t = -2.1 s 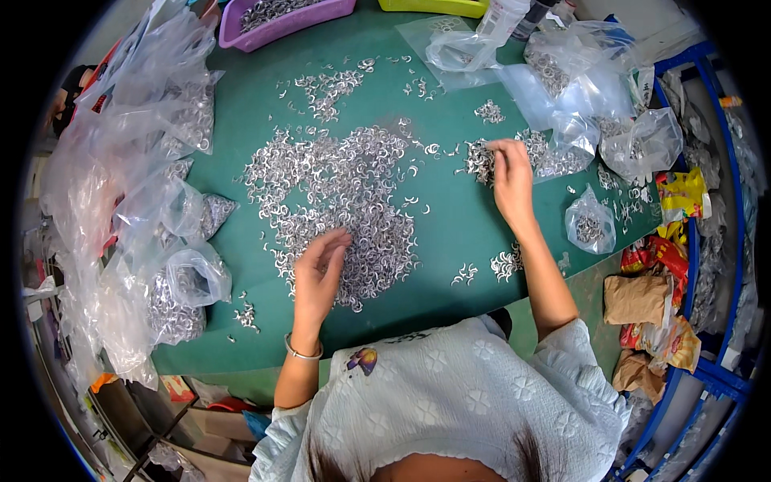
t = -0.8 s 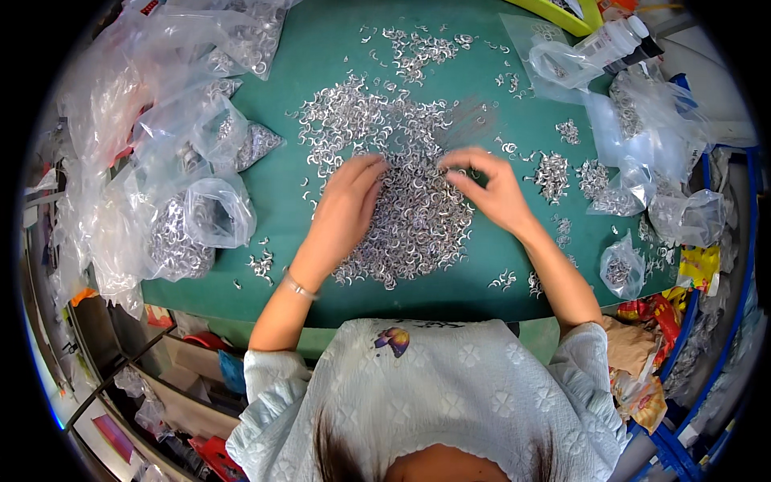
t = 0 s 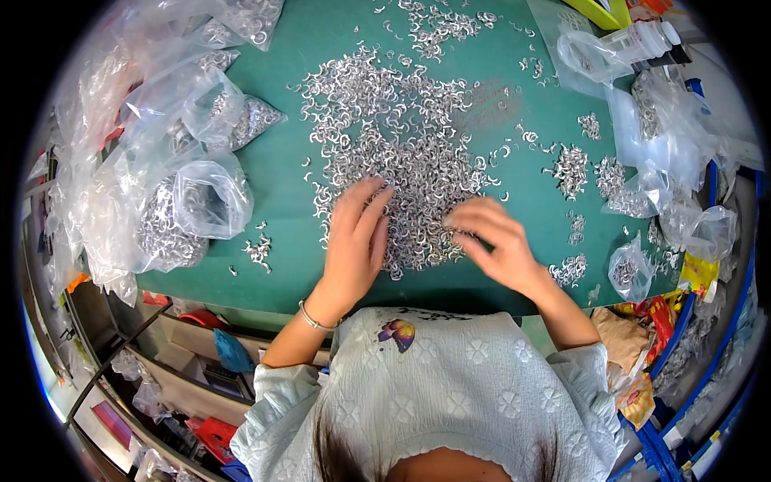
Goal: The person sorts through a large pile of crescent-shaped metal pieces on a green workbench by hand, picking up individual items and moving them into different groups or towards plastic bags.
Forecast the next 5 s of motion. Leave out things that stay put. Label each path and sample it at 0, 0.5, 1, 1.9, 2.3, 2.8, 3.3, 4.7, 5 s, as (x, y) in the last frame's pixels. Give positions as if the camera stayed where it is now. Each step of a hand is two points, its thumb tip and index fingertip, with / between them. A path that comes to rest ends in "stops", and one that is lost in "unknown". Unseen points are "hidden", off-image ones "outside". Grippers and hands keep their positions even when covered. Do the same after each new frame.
bunch of small silver crescent pieces: hidden hidden hidden (436, 209) (443, 221) (412, 238) hidden hidden (421, 227)
left hand: (382, 223)/(390, 193) (402, 223)/(413, 207) (430, 200)/(431, 189) (422, 209)/(436, 194) (434, 228)/(449, 209) (418, 234)/(428, 229) (370, 186)/(369, 175) (423, 220)/(422, 203) (414, 233)/(425, 211)
right hand: (455, 243)/(450, 226) (458, 184)/(452, 169) (461, 175)/(454, 162) (455, 217)/(456, 206) (459, 232)/(460, 224) (449, 212)/(450, 196) (476, 195)/(478, 190) (464, 209)/(467, 201) (465, 223)/(455, 211)

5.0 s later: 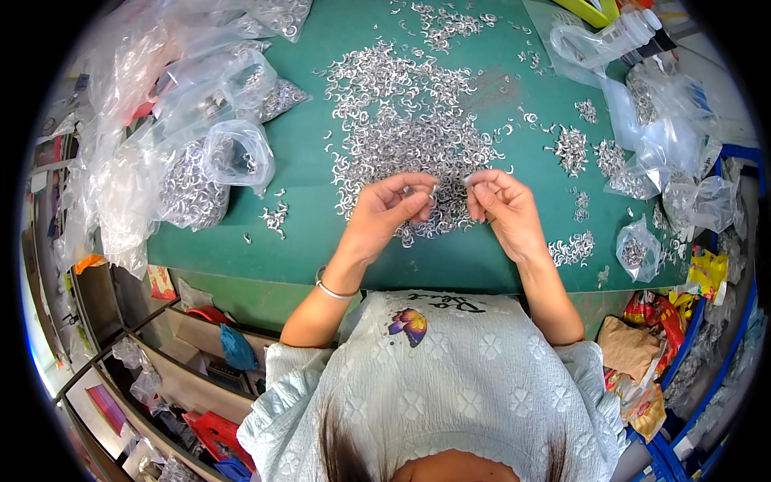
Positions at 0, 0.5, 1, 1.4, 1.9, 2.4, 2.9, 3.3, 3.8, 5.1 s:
bunch of small silver crescent pieces: (431, 192) (445, 216) (444, 221) (444, 231) (442, 231) (443, 230) (484, 194) (487, 196) (492, 199) (492, 209)
left hand: (424, 196)/(435, 178) (434, 224)/(444, 201) (437, 230)/(445, 205) (429, 208)/(454, 209) (437, 215)/(460, 198) (449, 237)/(471, 212) (431, 197)/(429, 184) (442, 200)/(446, 186) (437, 184)/(436, 178) (451, 196)/(454, 186)
right hand: (472, 189)/(463, 179) (461, 221)/(453, 204) (462, 220)/(455, 208) (453, 217)/(454, 210) (448, 234)/(446, 210) (454, 227)/(449, 221) (493, 181)/(480, 185) (484, 183)/(469, 191) (469, 194)/(462, 186) (467, 198)/(458, 192)

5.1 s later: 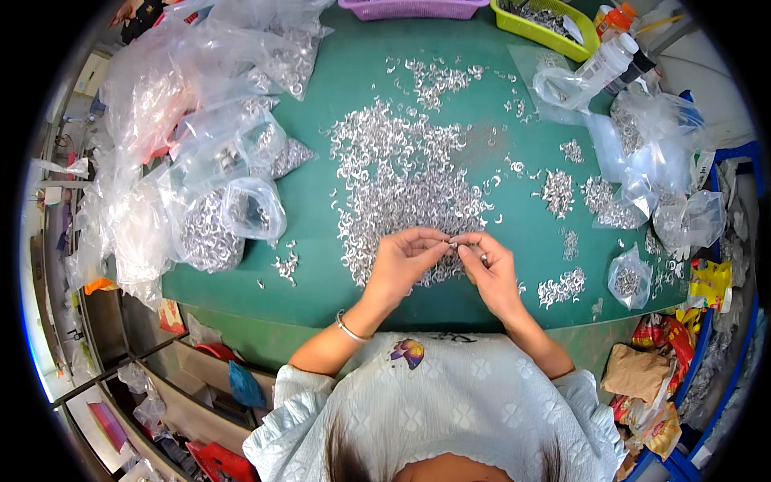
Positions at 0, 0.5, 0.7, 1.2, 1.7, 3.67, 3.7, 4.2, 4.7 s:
large pile of crescent-shaped metal pieces: (406, 193) (406, 193) (406, 193) (406, 193) (406, 193) (414, 206) (414, 207) (413, 217) (415, 217)
bunch of small silver crescent pieces: (482, 257) (478, 258) (476, 258) (472, 259) (474, 275) hidden hidden hidden hidden
left hand: (444, 247)/(447, 237) (446, 56)/(436, 42) (438, 121)/(448, 116) (383, 194)/(423, 179) (304, 273)/(303, 245) (357, 117)/(348, 102) (359, 116)/(348, 101) (395, 183)/(412, 171) (414, 169)/(423, 147)
right hand: (459, 248)/(451, 242) (473, 232)/(461, 232) (480, 229)/(466, 234) (480, 235)/(464, 236) (472, 242)/(463, 253) (422, 72)/(418, 62) (418, 67)/(415, 57) (440, 183)/(424, 167) (467, 158)/(463, 144)

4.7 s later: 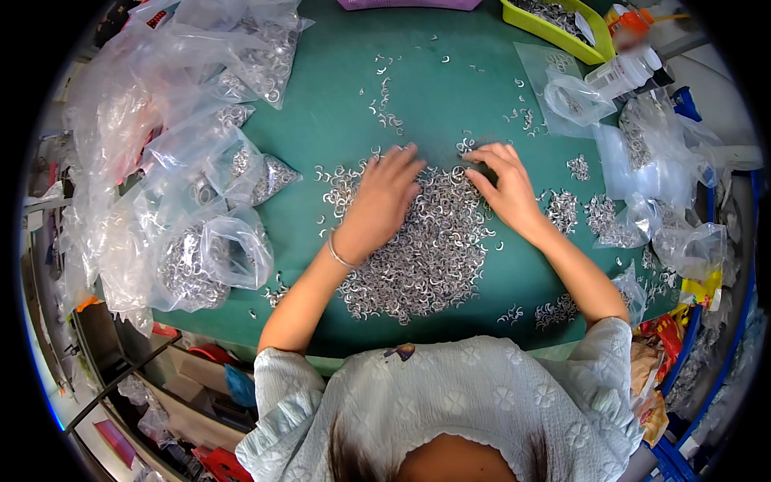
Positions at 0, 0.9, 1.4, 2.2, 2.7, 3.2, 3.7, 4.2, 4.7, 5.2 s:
bunch of large curved metal pieces: hidden (437, 264) (388, 262) (362, 247) (405, 262) (423, 278) (422, 294) (407, 292) (409, 296) (390, 277)
left hand: (411, 189)/(421, 164) (436, 277)/(441, 258) (393, 264)/(402, 252) (363, 245)/(371, 233) (403, 261)/(412, 248) (421, 275)/(435, 257) (417, 285)/(437, 272) (403, 279)/(419, 265) (412, 280)/(424, 266) (382, 279)/(391, 247)
right hand: (468, 176)/(465, 160) (445, 268)/(435, 257) (435, 274)/(426, 231) (439, 281)/(431, 266) (462, 185)/(459, 180) (476, 206)/(474, 196) (436, 227)/(436, 194) (460, 282)/(449, 267) (468, 234)/(478, 198) (471, 236)/(467, 219)

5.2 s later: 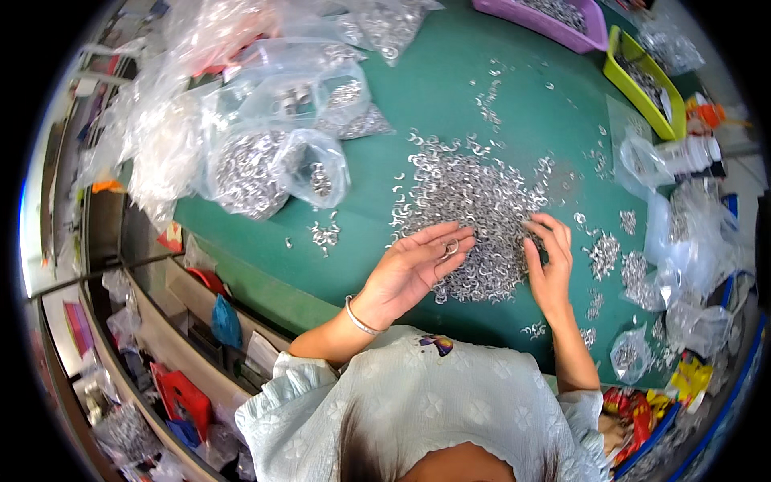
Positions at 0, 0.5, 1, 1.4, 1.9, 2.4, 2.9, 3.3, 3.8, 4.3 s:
bunch of large curved metal pieces: (449, 249) (404, 225) (228, 172) hidden hidden hidden hidden hidden hidden hidden
left hand: (444, 248)/(458, 223) (366, 214)/(400, 183) (237, 164)/(233, 141) (237, 155)/(254, 138) (242, 142)/(247, 132) (253, 144)/(254, 137) (269, 164)/(263, 149) (241, 142)/(188, 145) (184, 153)/(183, 146) (212, 159)/(179, 184)
right hand: (527, 241)/(528, 225) (519, 263)/(515, 251) (519, 271)/(514, 259) (512, 278)/(506, 265) (504, 287)/(499, 274) (508, 294)/(503, 282) (470, 278)/(463, 263) (275, 112)/(282, 90) (202, 106)/(216, 104) (230, 147)/(265, 138)

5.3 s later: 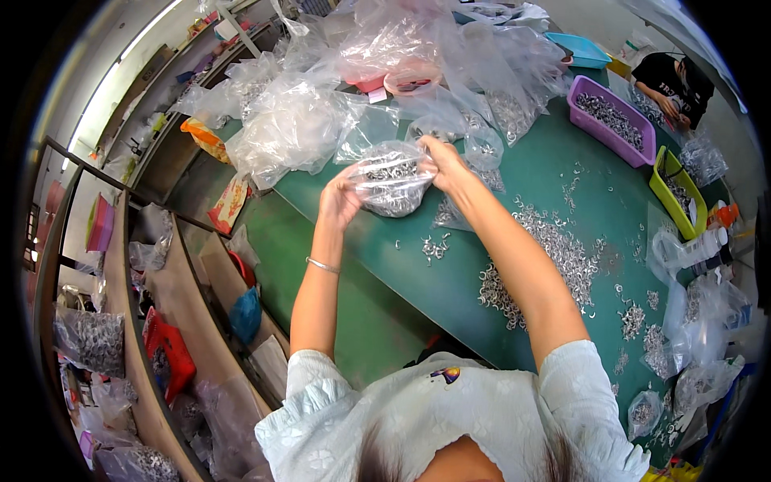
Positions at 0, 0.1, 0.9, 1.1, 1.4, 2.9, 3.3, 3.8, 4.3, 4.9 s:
large pile of crescent-shaped metal pieces: (538, 265) (538, 265) (538, 265) (538, 265) (538, 265) (562, 252) (563, 256) (560, 259) stops
left hand: (351, 181)/(363, 164) (355, 180)/(365, 166) (367, 140)/(360, 135) (370, 126)/(364, 116) (473, 288)/(485, 268) (495, 290)/(510, 281) (495, 317)/(510, 309) (504, 321)/(517, 313) (510, 332)/(522, 319) (520, 380)/(537, 366)
right hand: (418, 142)/(422, 148) (423, 141)/(429, 148) (414, 198)/(408, 185) (426, 195)/(413, 179) (517, 287)/(525, 260) (540, 335)/(554, 306) (538, 341)/(556, 313) (528, 364)/(538, 336) (537, 361)/(548, 332) (543, 351)/(557, 324)

